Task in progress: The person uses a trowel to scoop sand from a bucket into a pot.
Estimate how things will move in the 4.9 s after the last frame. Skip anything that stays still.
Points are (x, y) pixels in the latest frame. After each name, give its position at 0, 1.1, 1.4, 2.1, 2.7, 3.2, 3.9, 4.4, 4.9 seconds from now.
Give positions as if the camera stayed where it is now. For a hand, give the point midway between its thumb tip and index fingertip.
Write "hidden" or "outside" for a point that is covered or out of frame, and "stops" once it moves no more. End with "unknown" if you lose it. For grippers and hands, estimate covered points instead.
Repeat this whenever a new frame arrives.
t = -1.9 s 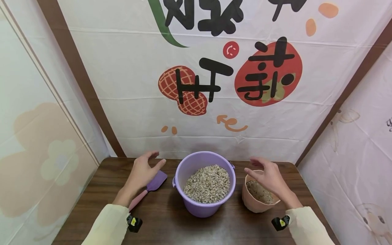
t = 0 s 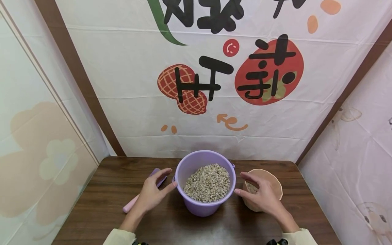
left hand: (167, 176) (171, 179) (170, 179) (164, 181) (155, 184) (150, 186) (139, 187) (131, 189) (126, 197)
right hand: (230, 182) (232, 185) (227, 185) (221, 184) stops

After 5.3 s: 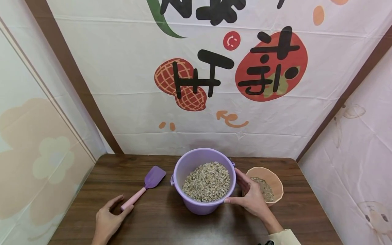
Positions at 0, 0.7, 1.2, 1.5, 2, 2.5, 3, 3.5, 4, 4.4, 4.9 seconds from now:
left hand: (121, 200) (124, 201) (125, 201) (126, 202) (126, 202) (125, 202) (125, 200) (127, 200) stops

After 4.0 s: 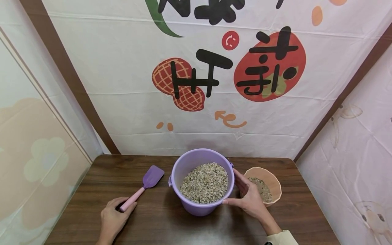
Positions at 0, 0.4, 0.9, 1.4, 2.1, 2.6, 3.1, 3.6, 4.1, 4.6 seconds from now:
purple trowel with pink handle: (145, 187) (145, 187) (145, 187) (145, 187) (144, 186) (142, 173) (147, 160) (155, 156) (172, 159) (182, 170)
left hand: (125, 201) (126, 200) (125, 200) (126, 196) (124, 195) (120, 183) (122, 172) (130, 167) (146, 170) (161, 175)

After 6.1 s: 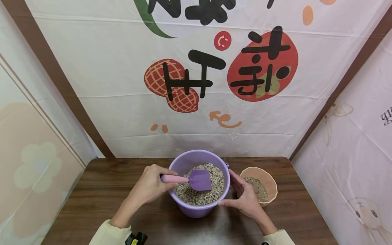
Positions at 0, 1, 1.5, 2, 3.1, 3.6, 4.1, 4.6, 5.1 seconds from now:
purple trowel with pink handle: (189, 180) (189, 180) (193, 178) (194, 176) (183, 168) (180, 171) stops
left hand: (170, 180) (170, 178) (174, 176) (175, 176) (161, 170) (157, 173) stops

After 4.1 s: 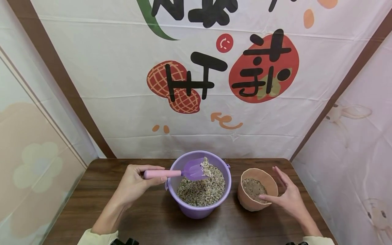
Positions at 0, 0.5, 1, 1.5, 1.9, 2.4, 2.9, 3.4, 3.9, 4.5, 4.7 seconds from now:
purple trowel with pink handle: (182, 173) (182, 174) (182, 174) (184, 175) (193, 174) (209, 173) (221, 174) (234, 177) (238, 179) stops
left hand: (159, 174) (159, 175) (159, 175) (161, 177) (169, 175) (185, 173) (199, 175) (215, 176) (221, 176) stops
right hand: (259, 180) (260, 185) (258, 187) stops

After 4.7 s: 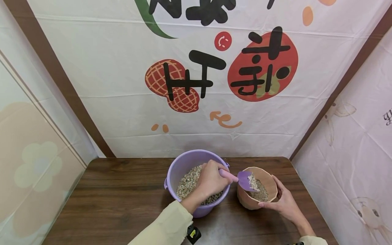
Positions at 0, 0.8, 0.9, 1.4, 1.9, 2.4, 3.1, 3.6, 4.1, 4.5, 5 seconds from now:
purple trowel with pink handle: (238, 180) (238, 179) (238, 178) (237, 173) (227, 167) (200, 164) (183, 171) (181, 173) (180, 174) (180, 175) (181, 179)
left hand: (221, 177) (225, 177) (226, 178) (222, 174) (206, 168) (177, 166) (161, 173) (159, 174) (158, 175) (157, 177) (159, 179)
right hand: (258, 188) (258, 188) (258, 188) (258, 188) (258, 188) (258, 188) (258, 187) (259, 185) (238, 186) (223, 186) (216, 184)

